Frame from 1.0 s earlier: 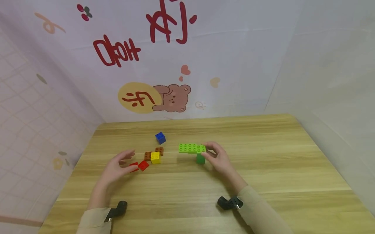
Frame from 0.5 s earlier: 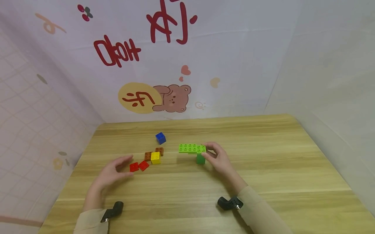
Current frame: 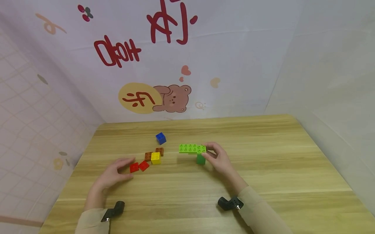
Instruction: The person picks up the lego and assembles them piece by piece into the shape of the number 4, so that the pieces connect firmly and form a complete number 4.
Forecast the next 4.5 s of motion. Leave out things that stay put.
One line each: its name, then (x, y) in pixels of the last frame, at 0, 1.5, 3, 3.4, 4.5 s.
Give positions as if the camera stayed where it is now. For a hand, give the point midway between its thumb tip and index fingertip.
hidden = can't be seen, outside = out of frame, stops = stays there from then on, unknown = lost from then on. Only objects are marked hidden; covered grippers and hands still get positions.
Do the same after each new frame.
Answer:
flat red square lego plate: (134, 168) (132, 166) (176, 156) (182, 154) (185, 154)
left hand: (133, 169) (132, 168) (178, 158) (183, 153) (187, 148)

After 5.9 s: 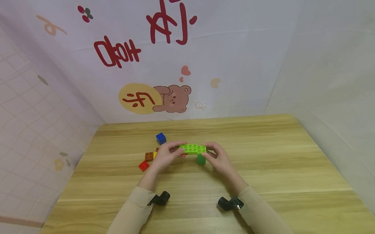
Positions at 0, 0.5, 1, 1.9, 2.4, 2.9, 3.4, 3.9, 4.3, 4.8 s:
left hand: (186, 148) (185, 147) (176, 148) (145, 154) (142, 162) (144, 165) stops

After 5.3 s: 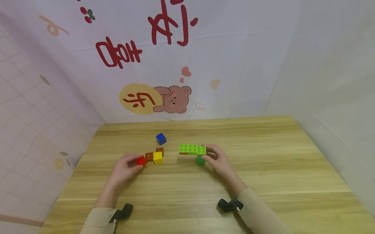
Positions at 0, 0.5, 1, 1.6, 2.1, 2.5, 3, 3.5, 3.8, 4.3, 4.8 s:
flat red square lego plate: (141, 161) (152, 156) (171, 150) (194, 147) (200, 148) stops
left hand: (142, 162) (153, 158) (172, 151) (196, 148) (202, 148) stops

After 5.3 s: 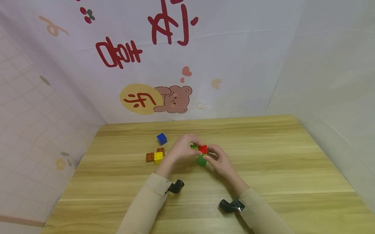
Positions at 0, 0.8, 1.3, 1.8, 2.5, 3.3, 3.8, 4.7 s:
yellow lego brick: (159, 158) (159, 158) (159, 158) (159, 158) (159, 158) (159, 158) (159, 158) (166, 146)
left hand: (204, 151) (197, 147) (180, 145) (166, 149) (160, 157) (160, 158) (159, 157) (167, 145)

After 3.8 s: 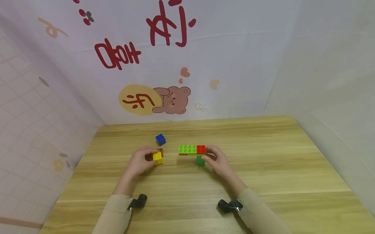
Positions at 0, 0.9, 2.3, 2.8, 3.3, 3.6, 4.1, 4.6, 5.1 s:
yellow lego brick: (158, 158) (164, 146) (200, 144) stops
left hand: (158, 158) (166, 146) (202, 142) stops

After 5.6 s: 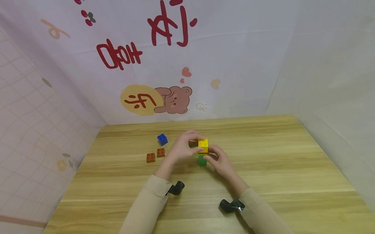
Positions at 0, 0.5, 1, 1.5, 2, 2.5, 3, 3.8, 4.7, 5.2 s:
left hand: (205, 145) (205, 145) (205, 145) (204, 143) (188, 138) (170, 133) (163, 135) (163, 138) stops

